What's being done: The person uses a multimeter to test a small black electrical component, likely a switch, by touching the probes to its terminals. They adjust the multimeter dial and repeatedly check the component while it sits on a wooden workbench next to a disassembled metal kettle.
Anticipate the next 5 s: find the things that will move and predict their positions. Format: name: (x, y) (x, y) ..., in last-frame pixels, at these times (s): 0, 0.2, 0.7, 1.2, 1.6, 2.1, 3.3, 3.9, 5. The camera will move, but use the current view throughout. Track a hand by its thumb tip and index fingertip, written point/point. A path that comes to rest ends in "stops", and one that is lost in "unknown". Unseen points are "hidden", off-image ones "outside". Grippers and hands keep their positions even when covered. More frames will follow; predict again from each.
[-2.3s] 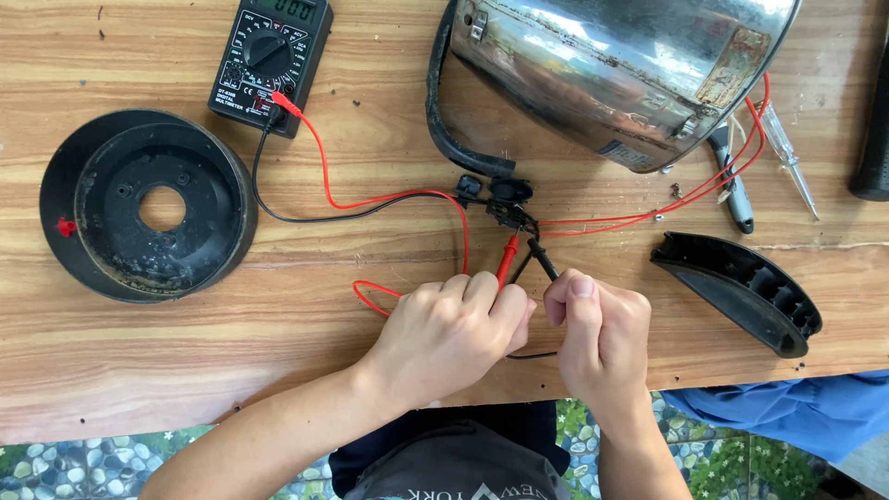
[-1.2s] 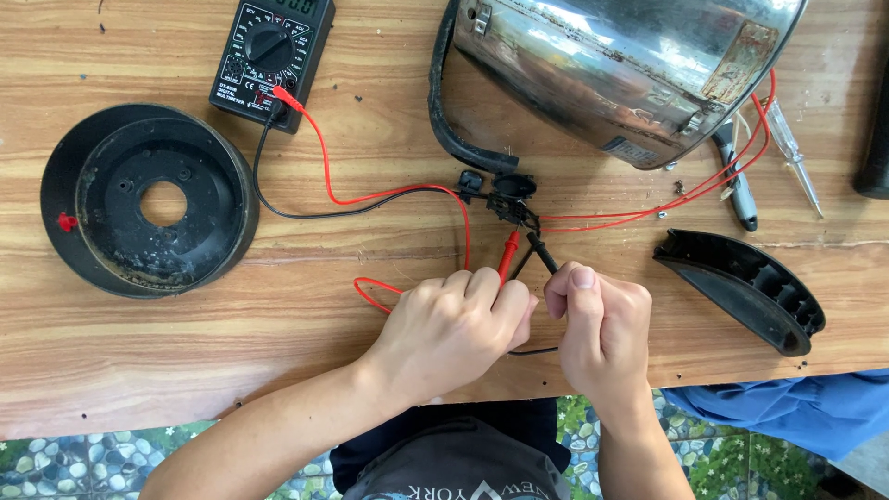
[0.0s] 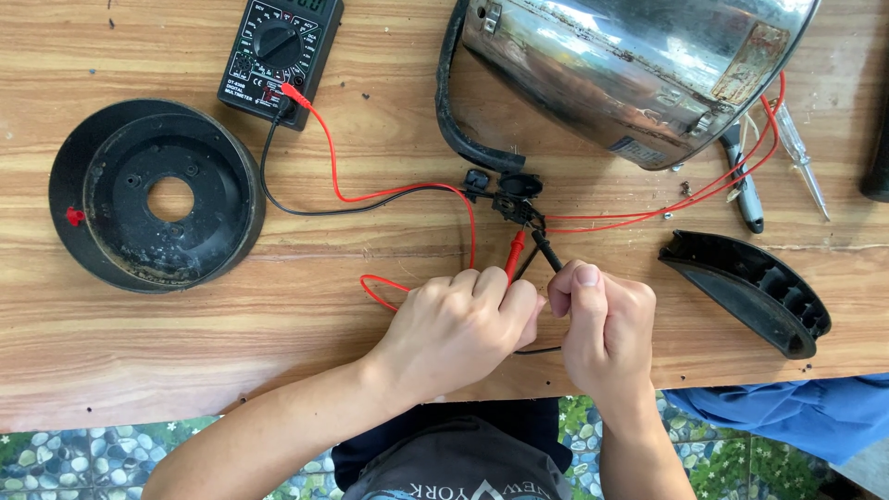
red multimeter probe: (514, 256) (514, 256) (514, 255) (512, 255) (513, 254) (512, 254) (511, 254) (509, 254) (474, 235)
black multimeter probe: (549, 254) (549, 254) (549, 254) (550, 258) (549, 256) (548, 256) (547, 256) (545, 255) (610, 273)
left hand: (526, 305)/(497, 316) (528, 304)/(497, 316) (527, 304)/(497, 316) (523, 303)/(494, 318) (524, 301)/(494, 317) (525, 301)/(495, 315) (525, 302)/(493, 314) (521, 303)/(492, 314) (465, 270)/(437, 300)
right hand: (591, 259)/(553, 314) (590, 260)/(552, 315) (589, 260)/(552, 313) (593, 267)/(554, 322) (591, 260)/(555, 317) (592, 261)/(553, 317) (588, 260)/(553, 316) (585, 258)/(548, 314) (642, 295)/(605, 344)

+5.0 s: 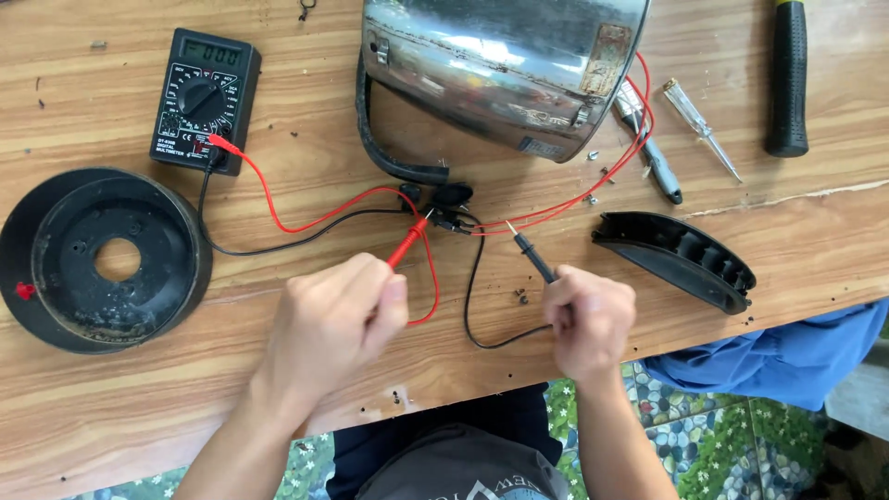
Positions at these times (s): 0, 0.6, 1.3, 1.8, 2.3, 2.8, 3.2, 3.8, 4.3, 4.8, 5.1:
red multimeter probe: (401, 249) (422, 253) (211, 271) (233, 325) (152, 169) (101, 72) hidden hidden hidden hidden hidden
black multimeter probe: (539, 264) (496, 270) (476, 410) hidden (88, 188) (189, 80) (215, 141) hidden hidden hidden (180, 209)
small black switch component: (449, 221) (452, 225) (436, 275) stops
black multimeter with rotary dial: (203, 101) (203, 101) (203, 101) (203, 101) (203, 101) (203, 101) (203, 101) (222, 104) (220, 105) stops
left hand: (396, 281)/(378, 314) (420, 285)/(405, 309) (183, 368)/(230, 366) (342, 422)/(248, 370) unknown
right hand: (566, 280)/(547, 331) (534, 303)/(518, 333) (634, 429)/(521, 441) (313, 305)/(241, 338) (134, 19)/(145, 24) (241, 126)/(259, 101) (248, 143)/(260, 110) (254, 129)/(235, 66) (259, 151)/(239, 60) (258, 147)/(233, 66) (262, 144)/(234, 88)

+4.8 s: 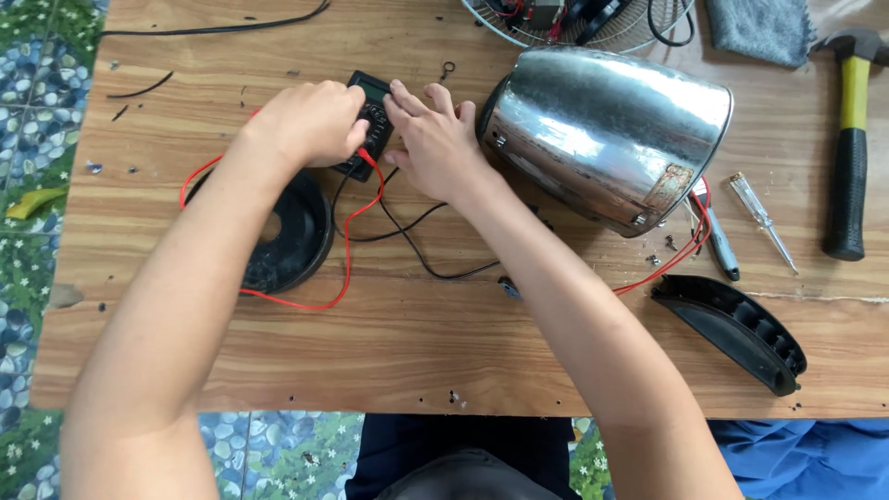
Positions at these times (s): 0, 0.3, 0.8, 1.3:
left hand: (365, 123)/(346, 115) (366, 124)/(347, 116) (362, 127)/(364, 112) (365, 126)/(347, 125)
right hand: (387, 161)/(388, 99) (412, 154)/(404, 112) (408, 147)/(394, 106) (405, 159)/(393, 109)

